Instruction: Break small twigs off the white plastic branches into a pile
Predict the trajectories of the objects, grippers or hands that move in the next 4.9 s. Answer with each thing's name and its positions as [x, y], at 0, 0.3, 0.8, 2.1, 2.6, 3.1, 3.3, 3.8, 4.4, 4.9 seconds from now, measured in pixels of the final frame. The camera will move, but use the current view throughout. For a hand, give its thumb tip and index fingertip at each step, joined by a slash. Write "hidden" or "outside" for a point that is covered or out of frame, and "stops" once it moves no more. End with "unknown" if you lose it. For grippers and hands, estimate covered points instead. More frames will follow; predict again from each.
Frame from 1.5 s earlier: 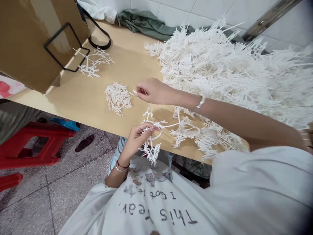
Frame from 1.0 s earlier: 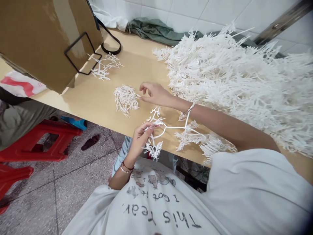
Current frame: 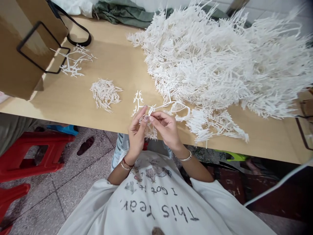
white plastic branch: [157, 112] [157, 112] [152, 112] [146, 113] [147, 113] [148, 111] [146, 110] [144, 112] [143, 118] [143, 115]
left hand: [147, 119]/[147, 107] [148, 118]/[149, 112] [145, 116]/[145, 116] [141, 114]/[144, 114] [139, 112]/[140, 113] [121, 100]/[122, 101] [111, 96]/[111, 98] [135, 110]/[128, 117] [135, 110]/[130, 122] [102, 98]/[104, 114]
right hand: [150, 117]/[148, 118] [147, 117]/[151, 122] [145, 119]/[148, 123] [142, 114]/[144, 120] [143, 113]/[143, 119] [146, 112]/[145, 118] [144, 109]/[145, 115] [138, 118]/[140, 121] [135, 120]/[139, 129] [138, 119]/[139, 126]

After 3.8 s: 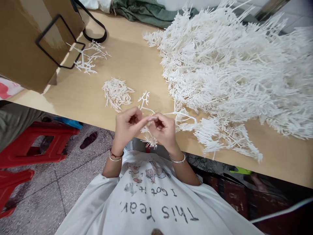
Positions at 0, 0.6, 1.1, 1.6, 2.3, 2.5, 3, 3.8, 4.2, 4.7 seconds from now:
white plastic branch: [157, 117] [157, 125] [157, 121] [161, 118] [166, 119] [167, 121] [164, 122] [162, 128] [163, 132] [162, 131]
left hand: [149, 115]/[140, 121] [150, 116]/[141, 127] [117, 100]/[116, 116] [117, 96]/[107, 86] [157, 127]/[155, 122] [160, 130]/[158, 124] [152, 121]/[152, 121] [154, 128]/[146, 138] [150, 127]/[145, 136] [151, 127]/[145, 138]
right hand: [149, 123]/[152, 126] [148, 126]/[151, 136] [152, 125]/[151, 132] [160, 116]/[157, 123] [170, 121]/[179, 112] [163, 128]/[164, 125] [159, 126]/[161, 131] [156, 131]/[160, 137] [159, 131]/[154, 135] [162, 129]/[156, 132]

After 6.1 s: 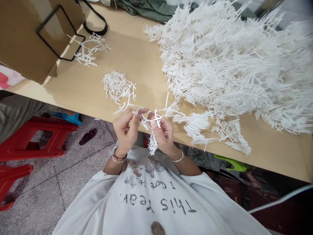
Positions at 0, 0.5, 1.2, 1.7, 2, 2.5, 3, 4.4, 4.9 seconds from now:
white plastic branch: [156, 116] [162, 109] [160, 107] [164, 109] [165, 115] [168, 122] [167, 123] [176, 115] [175, 114]
left hand: [142, 112]/[150, 111] [114, 83]/[111, 90] [154, 114]/[159, 106] [154, 118]/[155, 121] [155, 112]/[148, 123] [159, 114]/[153, 124] [161, 109]/[149, 122] unknown
right hand: [150, 120]/[151, 129] [164, 110]/[160, 119] [160, 103]/[154, 112] [164, 107]/[164, 117] [159, 116]/[168, 109] [160, 117]/[161, 112] [162, 113]/[165, 121] [180, 93]/[179, 105] [178, 92]/[176, 103]

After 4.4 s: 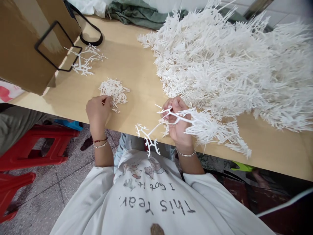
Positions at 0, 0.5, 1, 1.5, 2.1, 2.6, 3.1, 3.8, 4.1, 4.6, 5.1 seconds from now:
white plastic branch: [170, 121] [170, 120] [170, 126] [160, 124] [158, 122] [157, 119] [158, 116] [159, 112] [159, 114] [162, 110] [162, 110]
right hand: [172, 100]/[173, 111] [170, 99]/[170, 110] [167, 107]/[168, 117] [163, 118]/[167, 124] [147, 129]/[149, 136] [145, 129]/[147, 138] [150, 129]/[152, 139] [152, 117]/[153, 129] [152, 121]/[153, 132] [157, 115]/[155, 126] [152, 112]/[150, 121]

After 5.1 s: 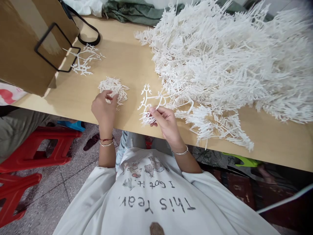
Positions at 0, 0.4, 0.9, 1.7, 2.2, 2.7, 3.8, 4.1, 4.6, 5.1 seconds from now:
white plastic branch: [160, 106] [159, 106] [156, 112] [156, 113] [156, 114] [156, 117] [158, 105] [158, 104] [164, 105] [156, 104]
left hand: [118, 94]/[114, 94] [148, 114]/[144, 123] [140, 115]/[140, 123] [145, 119]/[144, 129] [147, 121]/[144, 131] [141, 122]/[141, 135] [121, 96]/[119, 105] [121, 95]/[119, 100] [126, 106]/[126, 121] [120, 101]/[122, 97]
right hand: [150, 108]/[149, 117] [149, 108]/[149, 117] [144, 122]/[145, 129] [147, 121]/[146, 129] [147, 123]/[150, 129] [151, 124]/[151, 134] [151, 105]/[150, 114] [151, 104]/[151, 114] [169, 98]/[167, 108] [159, 98]/[149, 92]

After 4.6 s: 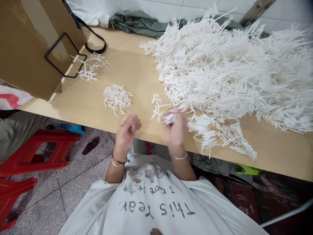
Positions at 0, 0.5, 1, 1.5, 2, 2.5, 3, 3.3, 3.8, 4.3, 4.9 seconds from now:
white plastic branch: [169, 114] [161, 112] [159, 113] [165, 114] [161, 122] [159, 120] [160, 120] [160, 123] [160, 123] [160, 122] [163, 123]
left hand: [133, 114]/[131, 128] [125, 108]/[126, 104] [150, 110]/[153, 112] [156, 107]/[155, 119] [156, 106]/[154, 119] [152, 106]/[150, 119] [152, 107]/[148, 116] [152, 109]/[146, 122] [156, 108]/[152, 116] [154, 102]/[152, 115] [130, 98]/[126, 102]
right hand: [175, 107]/[172, 117] [164, 107]/[154, 100] [160, 106]/[149, 99] [169, 111]/[165, 109] [156, 112]/[162, 124] [156, 112]/[165, 123] [155, 111]/[163, 121] [155, 116]/[166, 124] [154, 116]/[165, 124] [159, 113]/[166, 123] [163, 108]/[167, 119]

